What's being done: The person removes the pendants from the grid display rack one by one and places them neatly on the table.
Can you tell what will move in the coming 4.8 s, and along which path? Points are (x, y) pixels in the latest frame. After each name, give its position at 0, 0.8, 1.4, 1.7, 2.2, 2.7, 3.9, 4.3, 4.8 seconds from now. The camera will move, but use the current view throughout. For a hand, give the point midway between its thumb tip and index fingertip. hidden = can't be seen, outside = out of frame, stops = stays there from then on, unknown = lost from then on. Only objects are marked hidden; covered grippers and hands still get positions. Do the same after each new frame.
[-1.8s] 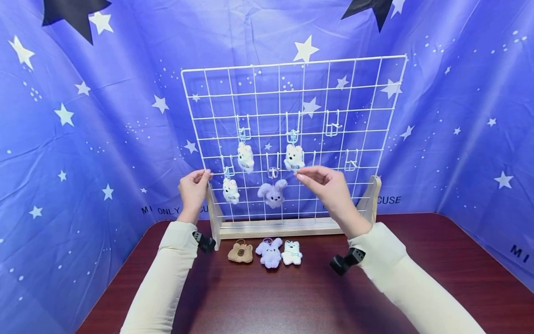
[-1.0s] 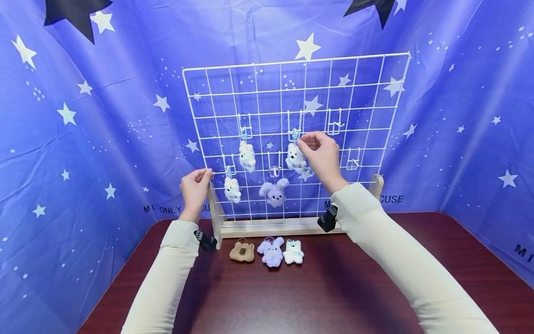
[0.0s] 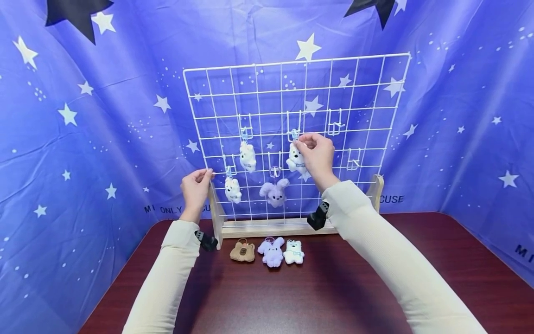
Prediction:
white plush bear pendant: (296, 156) (299, 156) (300, 156) (304, 160) (311, 183) (321, 209) (320, 259) (318, 255) (317, 253)
right hand: (301, 140) (302, 136) (302, 136) (306, 138) (313, 163) (322, 190) (319, 243) (319, 239) (317, 238)

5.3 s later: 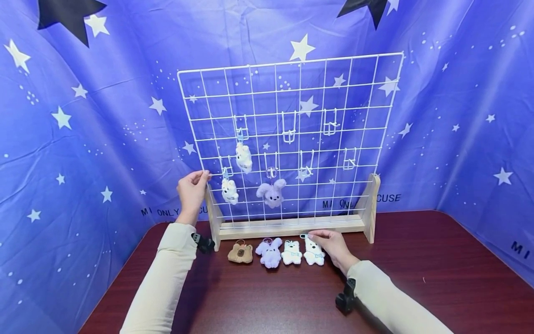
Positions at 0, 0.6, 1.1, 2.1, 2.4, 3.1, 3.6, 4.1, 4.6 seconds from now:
right hand: (314, 237) (314, 233) (306, 217) (284, 174) (281, 172) (279, 172) (279, 172) stops

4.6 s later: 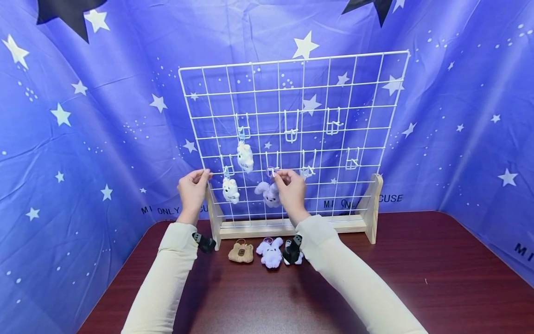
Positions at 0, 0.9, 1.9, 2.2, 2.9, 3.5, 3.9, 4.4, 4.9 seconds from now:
purple plush bunny pendant: (270, 195) (272, 204) (303, 226) (320, 231) (340, 256) (341, 259) (340, 254) (338, 251) (338, 249)
right hand: (278, 175) (280, 183) (313, 206) (331, 211) (351, 236) (351, 238) (348, 230) (342, 226) (343, 223)

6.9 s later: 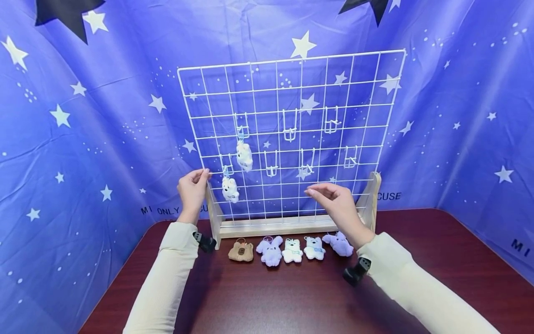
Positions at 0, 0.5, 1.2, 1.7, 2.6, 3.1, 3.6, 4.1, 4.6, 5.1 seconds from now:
white plush bear pendant: (244, 156) (244, 156) (244, 156) (242, 156) (238, 157) (242, 164) (277, 188) (312, 211) (348, 233) (366, 249)
right hand: (311, 190) (279, 160) (251, 139) (243, 134) (242, 134) (246, 140) (280, 166) (317, 192) (355, 215) (370, 233)

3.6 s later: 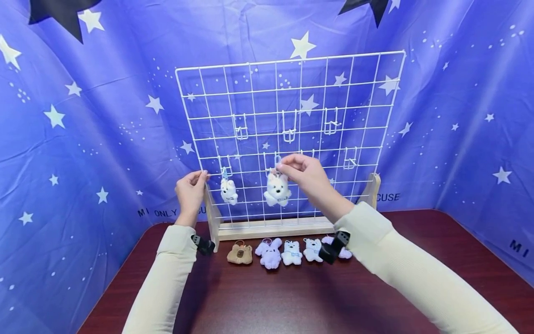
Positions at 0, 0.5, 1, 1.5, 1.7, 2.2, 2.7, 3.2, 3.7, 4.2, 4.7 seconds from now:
white plush bear pendant: (277, 189) (312, 213) (348, 235) (366, 251) (366, 253) (363, 249) stops
right hand: (280, 167) (318, 194) (355, 217) (370, 234) (369, 236) (364, 230) (362, 233) (361, 232) (354, 218) (319, 212) (274, 202)

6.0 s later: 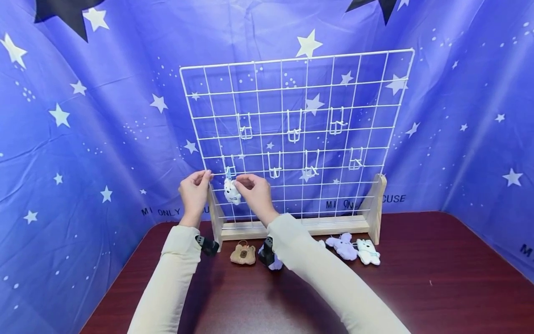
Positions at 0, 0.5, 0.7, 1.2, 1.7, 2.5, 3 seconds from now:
white plush bear pendant: (232, 191) (230, 190) (229, 191) (225, 193) (225, 204) (242, 254) (245, 277)
right hand: (237, 181) (230, 174) (230, 174) (228, 177) (227, 185) (246, 234) (250, 256)

